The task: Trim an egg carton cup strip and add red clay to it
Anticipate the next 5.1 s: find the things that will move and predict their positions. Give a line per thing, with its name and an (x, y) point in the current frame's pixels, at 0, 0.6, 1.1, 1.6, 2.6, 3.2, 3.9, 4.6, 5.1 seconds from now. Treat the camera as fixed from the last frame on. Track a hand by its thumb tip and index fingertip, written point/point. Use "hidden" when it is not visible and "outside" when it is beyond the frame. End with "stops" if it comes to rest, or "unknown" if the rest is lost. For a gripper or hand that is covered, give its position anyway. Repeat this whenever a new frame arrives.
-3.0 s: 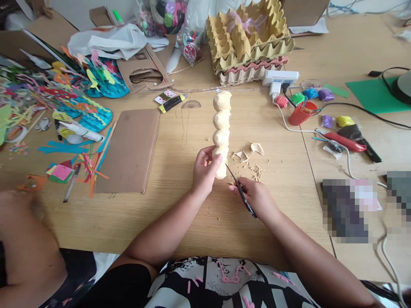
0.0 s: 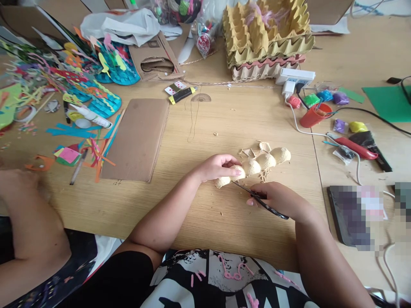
yellow egg carton cup strip: (252, 168) (251, 169) (249, 160) (242, 137) (249, 144) (238, 137) (239, 135) (234, 131) (234, 130)
black-handled scissors: (257, 197) (255, 197) (255, 195) (271, 169) (271, 174) (254, 172) stops
left hand: (241, 174)/(242, 166) (242, 176)/(240, 168) (241, 168)/(240, 162) (235, 148)/(236, 148) (243, 157)/(241, 155) (231, 147)/(234, 153) (229, 150)/(236, 151) (226, 152)/(233, 148) (228, 151)/(232, 148)
right hand: (245, 201)/(261, 203) (244, 201)/(258, 203) (245, 196)/(260, 199) (249, 171)/(259, 165) (251, 169)/(257, 168) (244, 176)/(248, 166) (246, 174)/(250, 165) (249, 172)/(252, 167) (248, 172)/(253, 170)

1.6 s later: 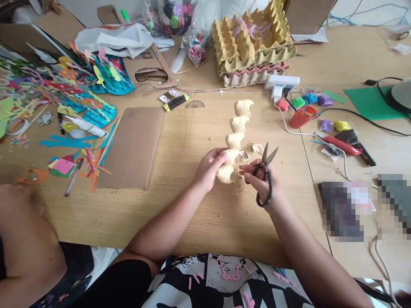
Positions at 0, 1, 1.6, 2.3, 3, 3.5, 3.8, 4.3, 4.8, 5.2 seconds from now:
yellow egg carton cup strip: (236, 140) (242, 147) (231, 140) (232, 138) (227, 134) (227, 134) (225, 135) (245, 142) (232, 155) (236, 166)
black-handled scissors: (264, 169) (265, 174) (248, 173) (249, 174) (250, 174) (251, 174) (256, 171) (265, 173) (259, 179) (257, 177)
left hand: (229, 151)/(230, 151) (237, 159)/(236, 157) (225, 150)/(229, 156) (223, 153)/(230, 153) (220, 155)/(227, 151) (222, 153)/(226, 150) (221, 151)/(223, 150) (242, 170)/(236, 159) (225, 154)/(230, 147) (229, 160)/(236, 156)
right hand: (244, 172)/(253, 166) (245, 170)/(251, 169) (240, 177)/(243, 168) (241, 175)/(244, 166) (244, 173)/(247, 168) (243, 173)/(248, 171) (243, 171)/(251, 171) (245, 175)/(253, 170) (240, 180)/(249, 175) (243, 175)/(249, 173)

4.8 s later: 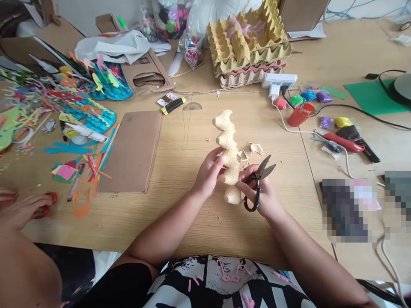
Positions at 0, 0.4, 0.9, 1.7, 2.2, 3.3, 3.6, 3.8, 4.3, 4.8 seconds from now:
yellow egg carton cup strip: (229, 157) (232, 167) (234, 172) (236, 173) (233, 167) (244, 179) (242, 180) (241, 181) (244, 177) (255, 166)
black-handled scissors: (256, 180) (254, 177) (255, 174) (257, 173) (264, 170) (262, 172) (262, 172) (262, 172) (264, 171) (281, 170)
left hand: (221, 155)/(227, 148) (224, 162)/(232, 157) (227, 164)/(238, 161) (231, 167)/(239, 163) (226, 164)/(230, 156) (224, 157)/(230, 163) (226, 157)/(225, 168) (227, 157)/(226, 167) (235, 161)/(232, 166) (252, 184)/(249, 174)
right hand: (237, 181)/(246, 176) (240, 176)/(247, 174) (248, 174)/(249, 170) (246, 171)/(251, 170) (249, 170)/(253, 170) (255, 173)/(248, 171) (251, 175)/(246, 169) (251, 173)/(244, 170) (254, 169)/(245, 166) (264, 168)/(266, 162)

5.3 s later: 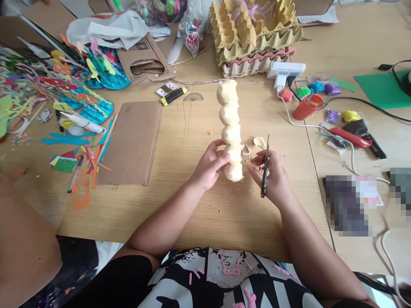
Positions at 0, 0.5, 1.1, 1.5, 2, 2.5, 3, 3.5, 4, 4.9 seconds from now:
yellow egg carton cup strip: (231, 132) (223, 123) (231, 134) (230, 135) (228, 134) (224, 130) (225, 132) (228, 133) (224, 129) (239, 133)
black-handled scissors: (266, 164) (252, 173) (256, 170) (255, 173) (255, 171) (256, 170) (255, 171) (254, 171) (260, 169) (267, 164)
left hand: (231, 153)/(228, 143) (220, 149)/(222, 137) (224, 151)/(238, 146) (220, 149)/(235, 149) (219, 147)/(236, 144) (218, 148)/(228, 140) (218, 146)/(231, 143) (220, 145)/(230, 139) (218, 142)/(228, 139) (234, 157)/(235, 145)
right hand: (247, 167)/(257, 156) (243, 173)/(245, 167) (251, 170)/(249, 162) (249, 172)/(247, 163) (246, 171)/(247, 162) (244, 171)/(248, 163) (243, 174)/(248, 165) (243, 171)/(250, 167) (244, 170)/(252, 166) (246, 169)/(253, 162)

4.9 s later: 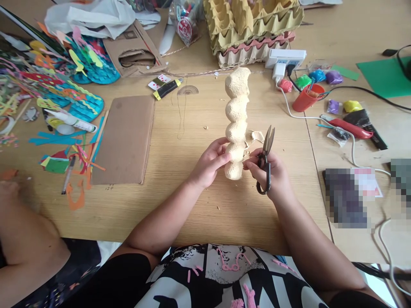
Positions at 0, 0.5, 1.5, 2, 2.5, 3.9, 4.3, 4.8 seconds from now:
yellow egg carton cup strip: (236, 127) (221, 128) (214, 128) (212, 125) (211, 124) (212, 123) (211, 123) (221, 135)
black-handled scissors: (265, 158) (264, 159) (248, 172) (241, 174) (241, 176) (240, 177) (241, 175) (261, 162)
left hand: (231, 152)/(232, 140) (218, 139)/(224, 136) (209, 134)/(220, 130) (208, 139)/(220, 128) (206, 140)/(221, 128) (206, 141)/(220, 127) (205, 138)/(219, 128) (222, 139)/(225, 141)
right hand: (244, 164)/(251, 157) (240, 167)/(248, 158) (234, 177)/(238, 169) (227, 183)/(234, 170) (227, 186)/(233, 170) (229, 184)/(233, 172) (231, 179)/(236, 171) (242, 168)/(246, 158)

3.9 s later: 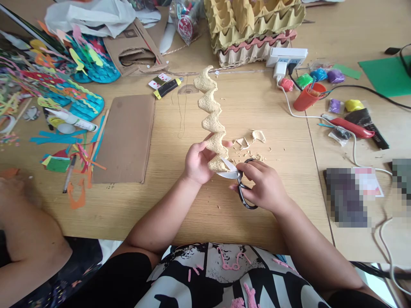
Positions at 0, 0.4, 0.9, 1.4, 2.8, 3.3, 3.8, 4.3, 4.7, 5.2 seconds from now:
yellow egg carton cup strip: (213, 122) (212, 122) (222, 135) (223, 133) (219, 182) (219, 188) (218, 189) (216, 192) stops
black-handled scissors: (241, 176) (242, 174) (261, 161) (266, 157) (258, 164) (255, 167) (253, 168) (250, 170) (251, 171) (254, 168)
left hand: (207, 140)/(221, 127) (206, 138)/(220, 127) (223, 139)/(226, 141) (229, 148)/(227, 136) (217, 173)/(232, 152) (216, 182)/(234, 160) (211, 180)/(234, 171) (228, 178)/(237, 168) (227, 177)/(238, 167) (226, 175)/(237, 166)
right hand: (230, 183)/(234, 171) (231, 178)/(236, 171) (243, 167)/(247, 158) (252, 162)/(257, 152) (243, 167)/(248, 155) (244, 173)/(246, 159) (245, 173)/(245, 160) (244, 177)/(242, 160) (242, 176)/(242, 159) (243, 173)/(246, 156)

